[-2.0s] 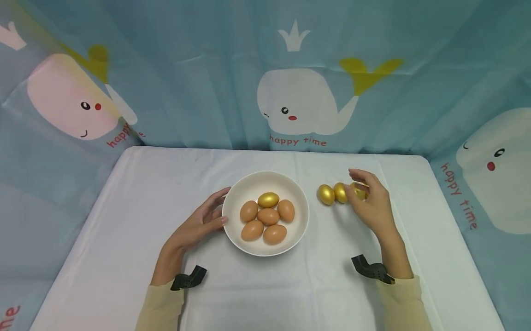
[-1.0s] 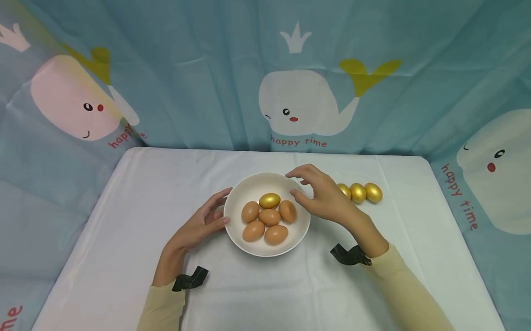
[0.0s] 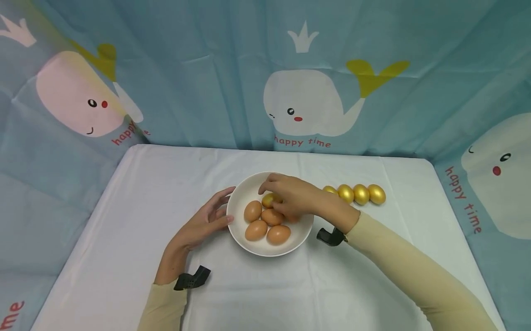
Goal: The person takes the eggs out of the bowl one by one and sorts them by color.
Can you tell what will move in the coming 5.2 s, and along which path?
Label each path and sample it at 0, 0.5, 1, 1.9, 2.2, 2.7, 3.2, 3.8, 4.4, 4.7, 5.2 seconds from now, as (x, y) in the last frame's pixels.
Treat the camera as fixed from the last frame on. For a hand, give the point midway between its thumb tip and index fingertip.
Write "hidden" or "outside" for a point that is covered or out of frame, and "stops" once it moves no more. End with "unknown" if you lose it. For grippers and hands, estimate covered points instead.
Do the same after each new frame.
golden egg: (270, 200) (270, 200) (267, 200) (269, 198) (274, 191) (292, 188) (319, 187) (367, 184) (387, 185) (397, 185) (395, 192)
right hand: (262, 200) (262, 203) (260, 205) (261, 202) (266, 195) (286, 191) (315, 189) (365, 187) (384, 185) (396, 184) (392, 190)

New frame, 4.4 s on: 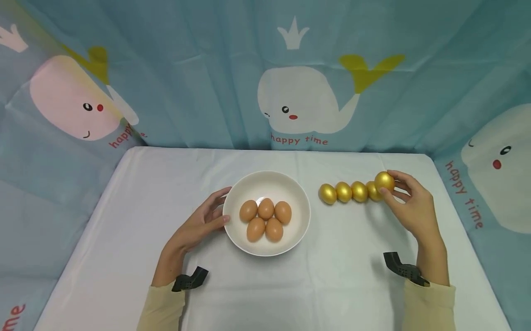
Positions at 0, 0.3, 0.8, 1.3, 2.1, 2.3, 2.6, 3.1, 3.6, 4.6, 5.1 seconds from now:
golden egg: (384, 182) (395, 182) (393, 189) stops
right hand: (382, 182) (395, 181) (391, 186) (390, 191) (392, 188) (394, 187) (390, 183) (329, 187) (276, 200) (242, 211) (239, 219)

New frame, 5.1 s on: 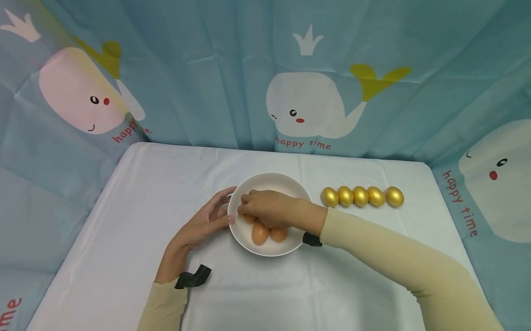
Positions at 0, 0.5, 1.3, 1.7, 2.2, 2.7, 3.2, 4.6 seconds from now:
brown egg: (249, 215) (248, 213) (264, 195) (290, 190) (316, 197) (328, 208) (334, 217) (335, 221)
right hand: (244, 218) (242, 215) (255, 200) (282, 192) (310, 199) (325, 208) (327, 216) (329, 219)

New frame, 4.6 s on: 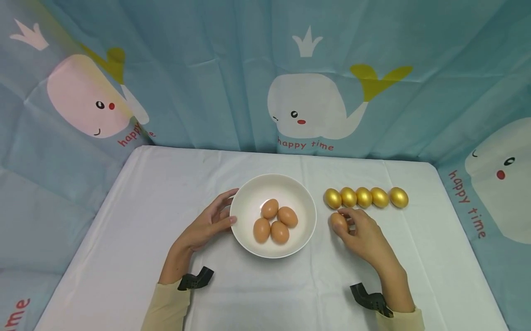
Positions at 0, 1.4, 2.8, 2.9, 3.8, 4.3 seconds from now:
right hand: (332, 220) (296, 198) (258, 216) (255, 216) (252, 215) (254, 207)

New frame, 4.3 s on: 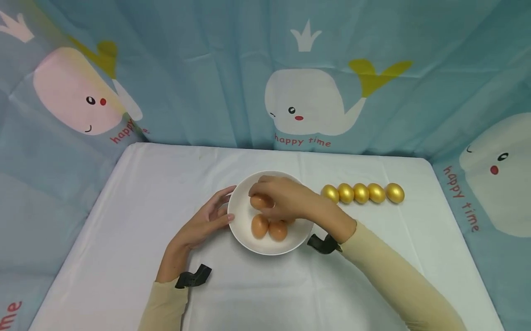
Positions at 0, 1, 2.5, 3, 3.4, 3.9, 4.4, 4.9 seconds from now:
brown egg: (261, 200) (315, 202) (356, 212) (354, 217) stops
right hand: (252, 204) (309, 204) (351, 210) (348, 214) (348, 215) (348, 214) (352, 209) (343, 203)

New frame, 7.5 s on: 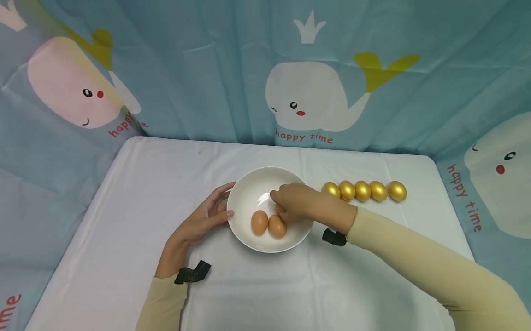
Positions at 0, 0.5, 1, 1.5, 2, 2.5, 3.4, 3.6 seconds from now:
brown egg: (281, 210) (276, 211) (274, 207) (288, 196) (313, 201) (334, 204) (369, 205) (373, 206)
right hand: (276, 211) (268, 215) (265, 210) (281, 201) (307, 204) (330, 207) (366, 203) (369, 204)

